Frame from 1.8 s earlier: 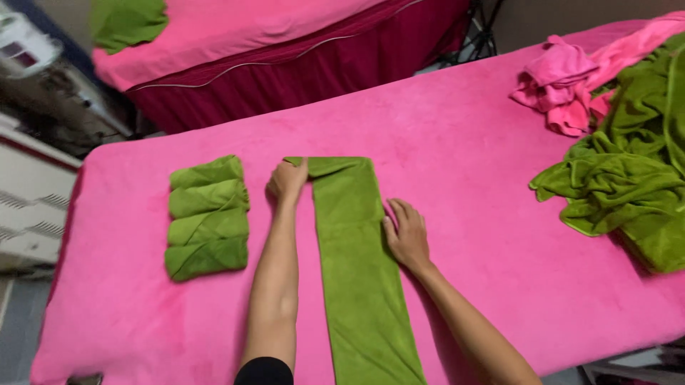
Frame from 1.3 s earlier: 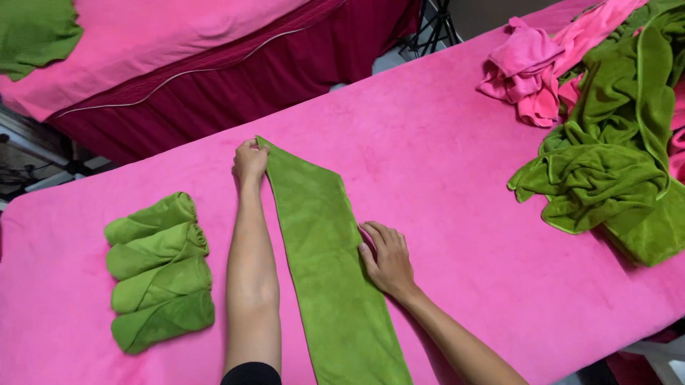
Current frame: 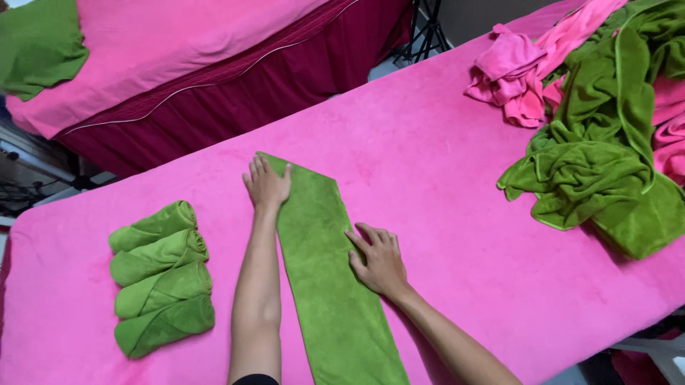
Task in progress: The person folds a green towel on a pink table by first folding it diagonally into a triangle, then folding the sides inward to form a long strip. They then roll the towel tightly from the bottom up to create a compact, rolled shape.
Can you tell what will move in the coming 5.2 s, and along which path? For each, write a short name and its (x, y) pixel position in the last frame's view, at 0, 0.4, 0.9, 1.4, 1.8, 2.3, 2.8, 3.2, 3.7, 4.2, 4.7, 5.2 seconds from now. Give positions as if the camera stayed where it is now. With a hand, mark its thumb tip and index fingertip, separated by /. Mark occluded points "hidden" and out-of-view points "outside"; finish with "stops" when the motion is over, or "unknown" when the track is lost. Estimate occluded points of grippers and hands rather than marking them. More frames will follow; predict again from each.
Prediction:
green towel: (330, 273) (327, 275) (336, 298) (329, 307) (329, 305) (329, 308) (328, 306) (329, 303) (330, 301) (330, 302) (330, 305) (327, 313)
left hand: (291, 163)/(262, 156) (311, 172)/(292, 154) (353, 320)/(333, 289) outside outside outside outside outside outside outside outside outside
right hand: (352, 253)/(344, 232) (350, 248)/(343, 228) (348, 251)/(343, 227) (358, 330)/(346, 295) outside/(366, 378) outside outside outside outside outside outside outside

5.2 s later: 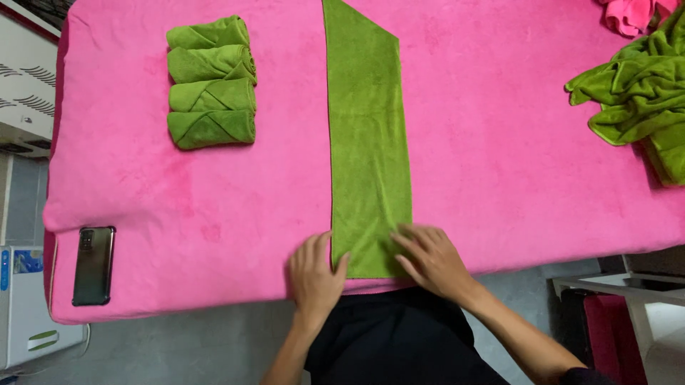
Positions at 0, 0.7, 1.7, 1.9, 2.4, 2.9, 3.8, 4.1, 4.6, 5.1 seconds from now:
green towel: (368, 148) (373, 147) (372, 153) (373, 156) (372, 157) (371, 161) (371, 163) (371, 165) stops
left hand: (350, 254)/(330, 231) (384, 244)/(372, 210) (377, 285)/(367, 247) (369, 296)/(370, 264) (377, 293)/(385, 269) (373, 291)/(378, 278) (341, 269)/(345, 264) (342, 260)/(340, 254) (342, 263)/(344, 249) (347, 261)/(352, 260)
right hand: (397, 258)/(391, 235) (388, 177)/(398, 144) (391, 237)/(395, 201) (397, 278)/(393, 241) (404, 289)/(391, 273) (410, 281)/(402, 276) (416, 268)/(412, 265) (410, 261)/(409, 257) (412, 261)/(406, 247) (404, 260)/(400, 258)

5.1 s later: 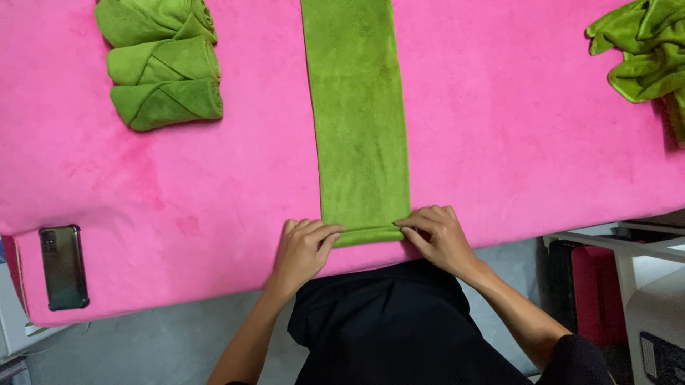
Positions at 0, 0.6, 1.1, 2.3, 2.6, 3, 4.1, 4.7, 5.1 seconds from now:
left hand: (338, 235)/(344, 232) (335, 240)/(337, 238) (335, 248)/(343, 241) (336, 242)/(341, 234) (333, 234)/(335, 227) (333, 227)/(332, 225) (363, 234)/(364, 222) (365, 248)/(367, 241) (357, 249)/(361, 244)
right hand: (403, 229)/(397, 226) (405, 233)/(401, 231) (408, 243)/(398, 237) (413, 240)/(402, 228) (413, 229)/(404, 219) (411, 220)/(409, 214) (385, 230)/(376, 218) (381, 247)/(375, 237) (394, 248)/(379, 242)

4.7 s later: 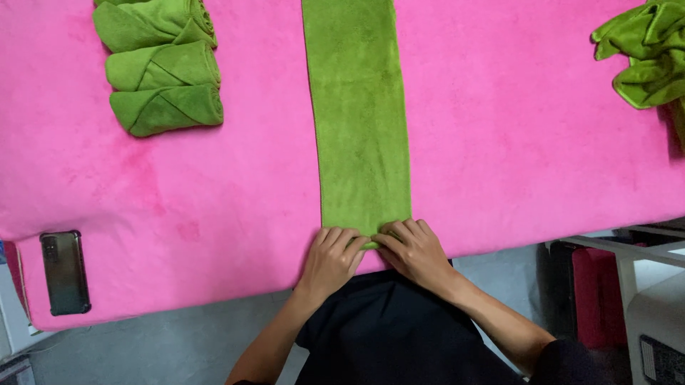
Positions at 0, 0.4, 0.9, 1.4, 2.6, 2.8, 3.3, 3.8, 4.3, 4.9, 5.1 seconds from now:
green towel: (359, 122) (358, 126) (358, 122) (360, 120) (360, 114) (360, 110) (358, 105) (357, 102) (360, 103) (361, 94) (362, 101)
left hand: (364, 248)/(366, 241) (356, 249)/(361, 245) (354, 244)/(359, 227) (354, 235)/(355, 229) (342, 237)/(351, 227) (340, 231)/(351, 220) (336, 212)/(342, 193) (336, 211)/(343, 208) (342, 218)/(347, 214) (341, 201)/(338, 191) (341, 211)/(342, 205)
right hand: (381, 247)/(374, 237) (394, 248)/(378, 243) (388, 233)/(378, 230) (384, 227)/(382, 225) (391, 231)/(382, 224) (389, 222)/(384, 218) (389, 202)/(389, 199) (388, 217)/(392, 206) (394, 213)/(391, 203) (395, 191)/(392, 189) (398, 202)/(396, 201)

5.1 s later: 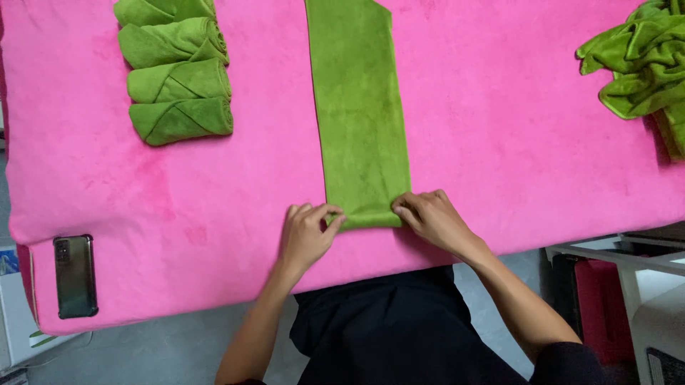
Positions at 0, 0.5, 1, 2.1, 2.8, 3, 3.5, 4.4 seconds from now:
left hand: (341, 218)/(341, 213) (344, 229)/(342, 225) (365, 236)/(364, 230) (370, 236)/(374, 222) (369, 233)/(373, 217) (369, 232)/(370, 219) (368, 227)/(369, 213) (363, 212)/(362, 203)
right hand: (395, 209)/(394, 209) (395, 226)/(392, 216) (382, 232)/(374, 223) (386, 231)/(381, 219) (386, 231)/(379, 217) (384, 229)/(378, 215) (383, 226)/(379, 212) (379, 211)/(379, 200)

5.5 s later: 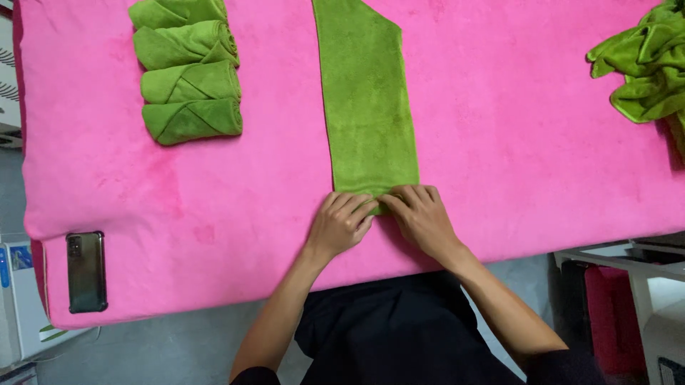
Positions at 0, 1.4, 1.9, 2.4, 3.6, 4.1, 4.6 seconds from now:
green towel: (368, 115) (370, 113) (369, 108) (370, 109) (370, 106) (373, 140) (374, 159)
left hand: (373, 214)/(377, 205) (371, 207)/(374, 189) (372, 201)/(374, 181) (371, 197)/(369, 185) (365, 195)/(368, 177) (369, 225)/(372, 208) (375, 243)/(377, 225)
right hand: (390, 207)/(384, 199) (385, 198)/(383, 188) (380, 202)/(378, 182) (381, 196)/(381, 181) (385, 192)/(377, 173) (392, 221)/(381, 203) (389, 241)/(380, 227)

